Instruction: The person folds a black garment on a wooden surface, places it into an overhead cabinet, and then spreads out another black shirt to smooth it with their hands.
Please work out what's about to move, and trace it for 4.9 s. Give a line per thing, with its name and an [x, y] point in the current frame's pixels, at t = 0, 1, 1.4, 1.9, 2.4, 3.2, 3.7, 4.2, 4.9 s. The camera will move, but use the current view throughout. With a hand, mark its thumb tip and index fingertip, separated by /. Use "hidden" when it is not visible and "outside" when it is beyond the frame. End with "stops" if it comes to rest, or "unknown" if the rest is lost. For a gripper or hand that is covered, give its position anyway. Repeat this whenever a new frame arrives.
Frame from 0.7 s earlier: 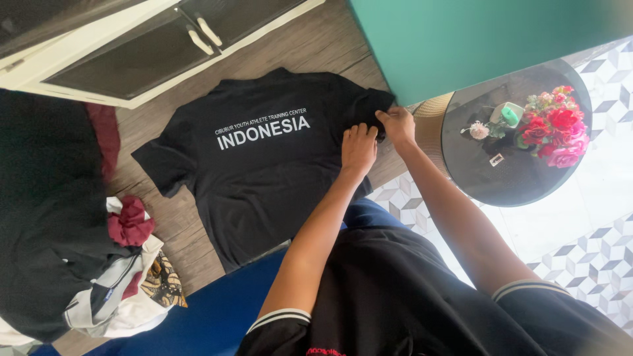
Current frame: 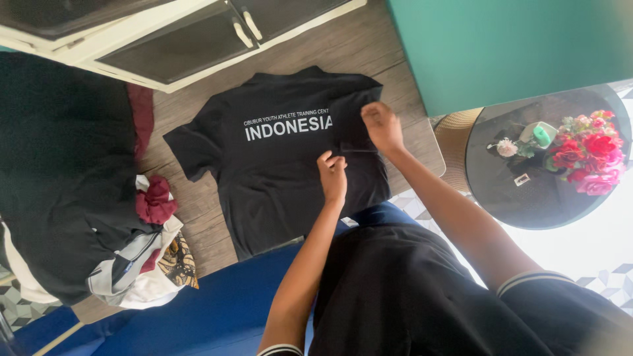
black T-shirt with white INDONESIA print: [292, 158] [322, 140] [319, 146] [312, 150] [301, 148] [293, 139] [294, 143] [301, 146] [286, 157]
left hand: [341, 159]/[331, 152] [280, 192]/[270, 185] [228, 169]/[207, 176] [213, 167]/[208, 170] [225, 180]/[215, 171] [208, 148]/[194, 134] [197, 124]/[191, 125] [233, 160]/[224, 165] [213, 151]/[208, 152]
right hand: [366, 113]/[365, 108] [368, 95]/[381, 67] [327, 183]/[328, 156] [296, 202]/[300, 179] [194, 167]/[211, 150] [232, 142]/[233, 127] [235, 178]/[234, 168] [274, 184]/[275, 167] [306, 214]/[318, 197]

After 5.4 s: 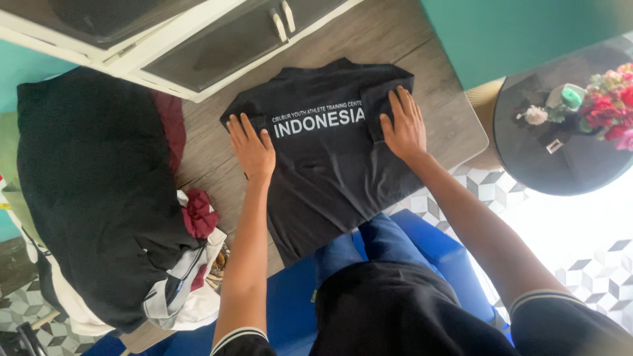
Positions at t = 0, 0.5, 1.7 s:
black T-shirt with white INDONESIA print: [326, 150] [337, 128] [319, 134]
left hand: [264, 130]/[241, 114] [276, 89]/[251, 75] [305, 174]/[285, 158]
right hand: [383, 116]/[393, 92] [387, 69]/[399, 39] [373, 157]/[380, 128]

